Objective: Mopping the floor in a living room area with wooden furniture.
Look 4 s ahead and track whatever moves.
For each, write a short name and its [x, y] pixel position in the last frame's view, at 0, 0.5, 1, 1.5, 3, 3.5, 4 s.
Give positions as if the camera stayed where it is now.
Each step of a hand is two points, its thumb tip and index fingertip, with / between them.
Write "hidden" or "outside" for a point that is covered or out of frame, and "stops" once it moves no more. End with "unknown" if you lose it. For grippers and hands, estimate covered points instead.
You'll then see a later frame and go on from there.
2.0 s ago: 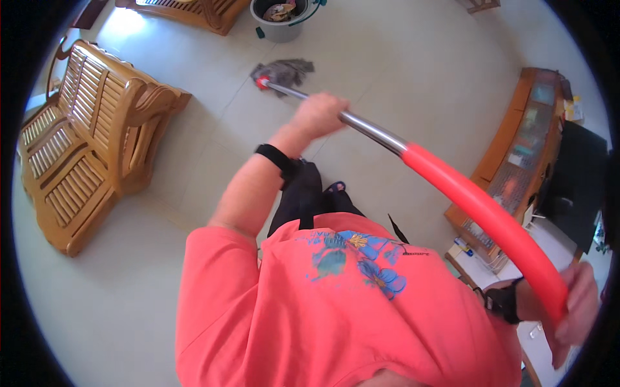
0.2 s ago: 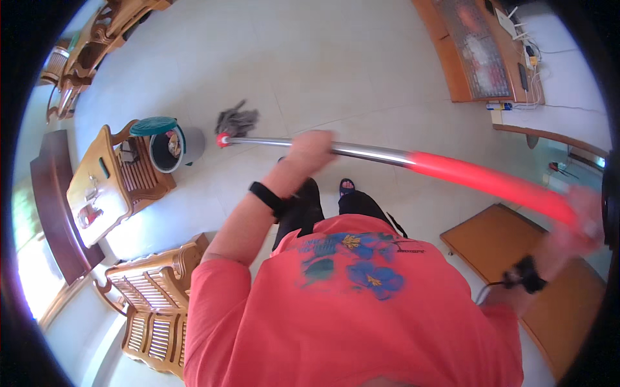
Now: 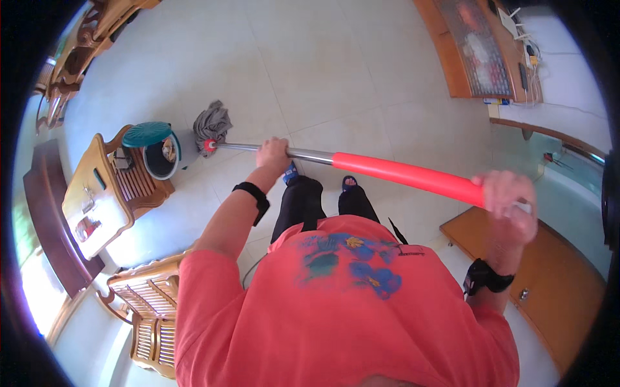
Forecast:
string mop with red and steel handle: [334, 160] [433, 203] [427, 138] outside [93, 100] [85, 108] [70, 133]
left hand: [289, 158]/[287, 151] [399, 181]/[398, 173] [396, 136]/[389, 125] [266, 30]/[264, 28] [164, 111]/[152, 120] [157, 99]/[160, 110] [126, 125]/[126, 128]

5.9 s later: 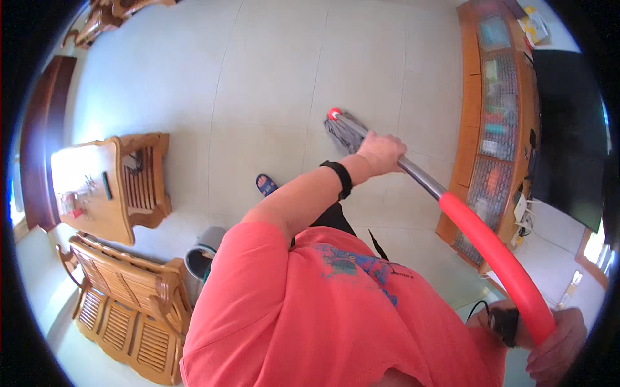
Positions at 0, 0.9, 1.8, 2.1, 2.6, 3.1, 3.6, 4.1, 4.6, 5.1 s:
string mop with red and steel handle: [438, 193] [295, 77] [441, 158] [430, 273] [443, 302] [439, 145] [307, 66] [371, 129] [447, 276] [469, 308]
left hand: [399, 170]/[396, 158] [252, 111]/[245, 104] [388, 138]/[387, 130] [389, 242]/[391, 235] [404, 272]/[406, 259] [389, 123]/[388, 113] [264, 76]/[266, 62] [312, 133]/[310, 112] [403, 245]/[407, 230] [423, 271]/[426, 255]

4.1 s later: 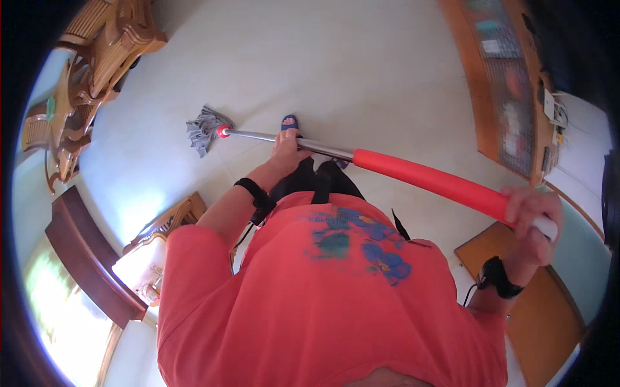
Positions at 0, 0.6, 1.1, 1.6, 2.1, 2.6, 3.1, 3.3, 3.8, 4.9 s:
string mop with red and steel handle: [354, 157] [477, 252] [498, 286] [382, 82] [298, 30] [474, 123] [516, 174] [520, 146] [446, 18] [523, 124]
left hand: [313, 152]/[301, 132] [439, 215]/[440, 197] [461, 240]/[463, 221] [322, 81]/[315, 66] [266, 61]/[260, 50] [427, 129]/[425, 117] [456, 188]/[458, 180] [472, 144]/[468, 132] [382, 15]/[383, 9] [474, 150]/[473, 149]
right hand: [536, 244]/[533, 208] [522, 382]/[521, 381] outside [534, 175]/[531, 146] [427, 32]/[415, 12] unknown

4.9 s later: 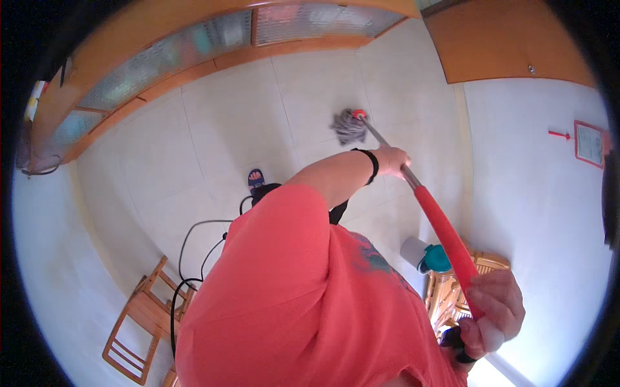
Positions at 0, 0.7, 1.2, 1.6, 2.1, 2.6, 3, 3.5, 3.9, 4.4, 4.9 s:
string mop with red and steel handle: [417, 187] [369, 126] [215, 133] [284, 155] [438, 219] [477, 196] [345, 112] [192, 138] [254, 184] [411, 264] [377, 245]
left hand: [406, 179]/[402, 171] [338, 116]/[335, 110] [200, 141]/[194, 133] [252, 164]/[243, 152] [408, 209]/[404, 193] [445, 181]/[443, 168] [314, 108]/[309, 101] [184, 141]/[178, 136] [237, 184]/[228, 179] [383, 249]/[378, 235] [348, 245]/[341, 231]
right hand: [469, 321]/[481, 295] [513, 236]/[525, 213] [317, 149]/[297, 125] [435, 192]/[425, 168] [534, 326]/[541, 308] [548, 347]/[566, 329] [512, 186]/[517, 175] [266, 153]/[257, 131] [374, 232]/[370, 204] [501, 344]/[512, 319] unknown

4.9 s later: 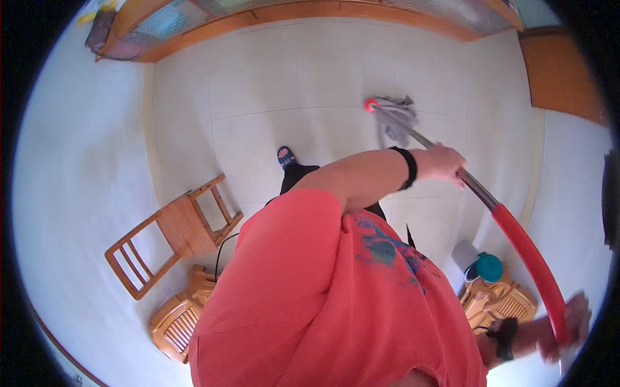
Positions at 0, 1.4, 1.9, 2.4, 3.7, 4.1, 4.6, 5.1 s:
string mop with red and steel handle: [487, 199] [365, 145] [471, 205] [204, 84] [108, 125] [91, 72] [105, 52] [136, 39]
left hand: [462, 192]/[456, 179] [349, 150]/[339, 140] [427, 195]/[428, 180] [240, 102]/[239, 98] [143, 144]/[140, 148] [130, 73]/[128, 73] [140, 46]/[137, 46] [164, 45]/[163, 42]

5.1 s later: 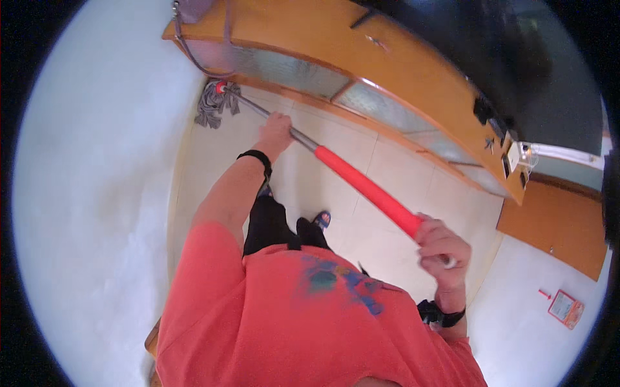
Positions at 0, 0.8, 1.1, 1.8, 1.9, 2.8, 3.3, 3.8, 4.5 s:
string mop with red and steel handle: [320, 152] [458, 266] [463, 262] [315, 133] [272, 147] [236, 188] [283, 236] [268, 322] [308, 384]
left hand: [293, 135]/[291, 127] [437, 257]/[438, 247] [434, 248]/[431, 235] [292, 145]/[283, 142] [262, 163]/[254, 163] [238, 194]/[230, 196] [289, 213]/[280, 221] [287, 276]/[288, 277] [302, 378]/[304, 379]
right hand: [419, 263]/[423, 253] [511, 365]/[509, 356] [531, 370]/[536, 357] [511, 94]/[506, 91] [430, 58]/[425, 55] [310, 68]/[290, 71] [477, 90]/[375, 108] outside outside

